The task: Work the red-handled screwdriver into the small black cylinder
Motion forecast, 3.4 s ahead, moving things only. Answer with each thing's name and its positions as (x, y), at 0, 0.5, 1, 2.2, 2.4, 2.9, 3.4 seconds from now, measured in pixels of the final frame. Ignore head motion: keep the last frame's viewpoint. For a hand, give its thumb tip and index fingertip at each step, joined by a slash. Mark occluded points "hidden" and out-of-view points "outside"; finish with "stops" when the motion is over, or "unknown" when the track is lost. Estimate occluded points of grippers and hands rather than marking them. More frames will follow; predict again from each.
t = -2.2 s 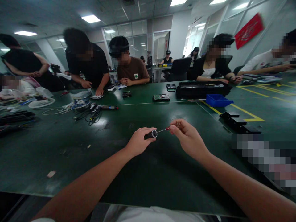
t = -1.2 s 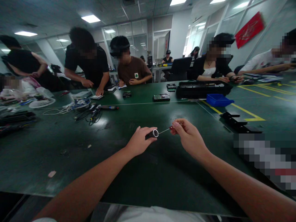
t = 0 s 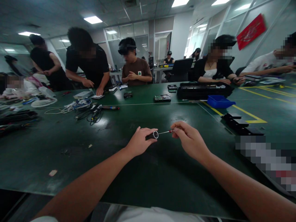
right hand: (174, 127)/(170, 130) (173, 125)/(170, 130) (173, 126)/(170, 124) (176, 122)/(174, 125) (174, 124)/(172, 126) (175, 125)/(174, 127) (177, 124)/(174, 126)

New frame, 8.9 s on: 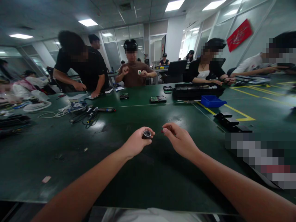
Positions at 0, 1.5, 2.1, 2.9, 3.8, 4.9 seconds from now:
right hand: (164, 129)/(162, 129) (164, 130)/(162, 133) (165, 132)/(162, 132) (170, 122)/(167, 128) (164, 129)/(163, 132) (165, 129)/(164, 133)

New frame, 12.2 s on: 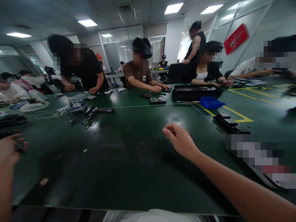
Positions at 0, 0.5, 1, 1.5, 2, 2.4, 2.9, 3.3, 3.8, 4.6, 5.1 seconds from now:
red-handled screwdriver: (163, 134) (164, 133) (170, 136) (164, 133) (163, 133) (165, 136) (163, 135) (164, 136) (163, 136) (165, 132) (167, 131)
small black cylinder with silver rim: hidden (121, 130) (147, 137) (147, 136) (147, 138) (149, 140) (147, 138) stops
right hand: (164, 129)/(164, 132) (165, 131)/(162, 129) (170, 128)/(169, 132) (167, 131)/(165, 129) (165, 133)/(164, 133) (166, 131)/(163, 132) (165, 133)/(162, 129) (164, 131)/(162, 130) (165, 132)/(162, 126) (168, 126)/(165, 131) (169, 126)/(167, 130)

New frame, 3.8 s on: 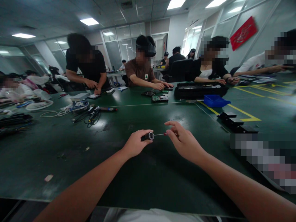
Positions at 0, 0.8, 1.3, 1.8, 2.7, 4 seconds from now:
red-handled screwdriver: (165, 134) (167, 131) stops
left hand: (151, 141)/(154, 131) (152, 141)/(156, 132) (151, 140)/(154, 130) (152, 141)/(154, 131) (151, 141)/(153, 132) (154, 141)/(154, 139)
right hand: (167, 131)/(164, 125) (170, 124)/(168, 129) (172, 124)/(170, 129) (169, 128)/(169, 130) stops

